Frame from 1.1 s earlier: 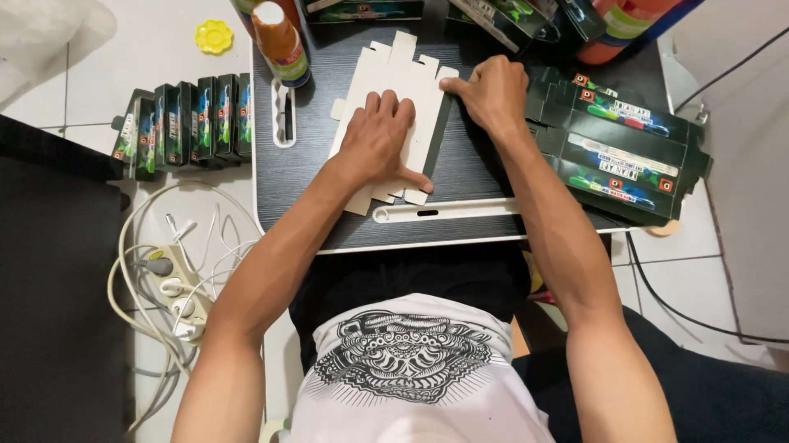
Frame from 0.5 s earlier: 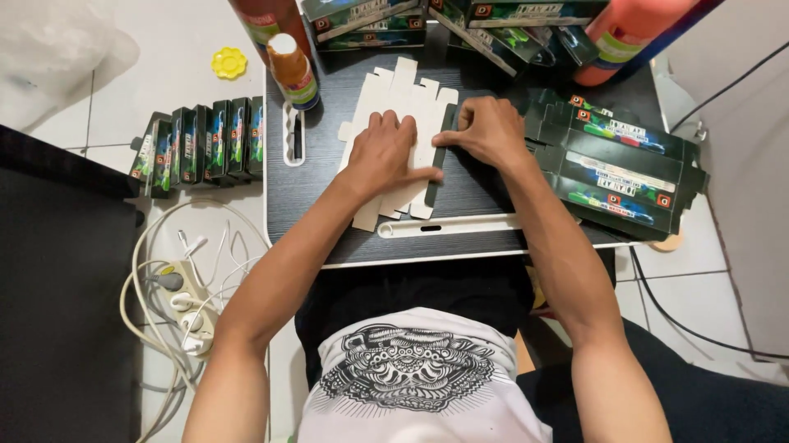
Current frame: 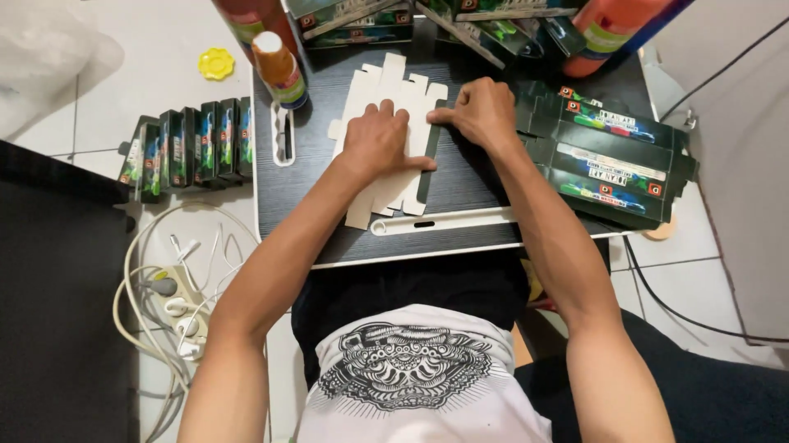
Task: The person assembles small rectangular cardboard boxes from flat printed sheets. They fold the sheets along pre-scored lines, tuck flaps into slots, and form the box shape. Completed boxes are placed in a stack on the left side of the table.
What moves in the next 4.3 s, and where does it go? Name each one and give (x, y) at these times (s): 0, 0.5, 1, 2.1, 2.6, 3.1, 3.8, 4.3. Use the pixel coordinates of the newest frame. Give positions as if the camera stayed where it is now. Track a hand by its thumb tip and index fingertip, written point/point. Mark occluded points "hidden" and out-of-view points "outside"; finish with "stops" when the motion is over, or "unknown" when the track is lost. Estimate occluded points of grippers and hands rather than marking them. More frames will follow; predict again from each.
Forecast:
left hand: (438, 167)/(398, 129) (422, 212)/(398, 141) (422, 209)/(400, 145) (422, 210)/(401, 148) (418, 205)/(402, 147) (421, 210)/(400, 149) (421, 212)/(401, 150) (445, 171)/(421, 160)
right hand: (424, 116)/(464, 122) (432, 95)/(476, 115) (426, 149)/(455, 146) (435, 100)/(466, 123) (423, 168)/(454, 151) (425, 146)/(466, 127) (439, 100)/(473, 106) (442, 101)/(457, 111)

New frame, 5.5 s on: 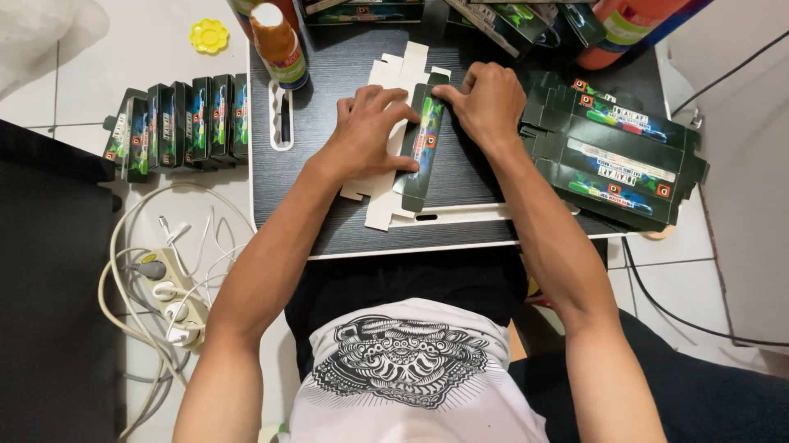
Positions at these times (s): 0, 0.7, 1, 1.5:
left hand: (416, 172)/(418, 123) (416, 179)/(416, 120) (411, 192)/(417, 119) (408, 192)/(416, 122)
right hand: (432, 87)/(468, 98) (421, 166)/(459, 170) (416, 183)/(457, 168) (424, 118)/(464, 108)

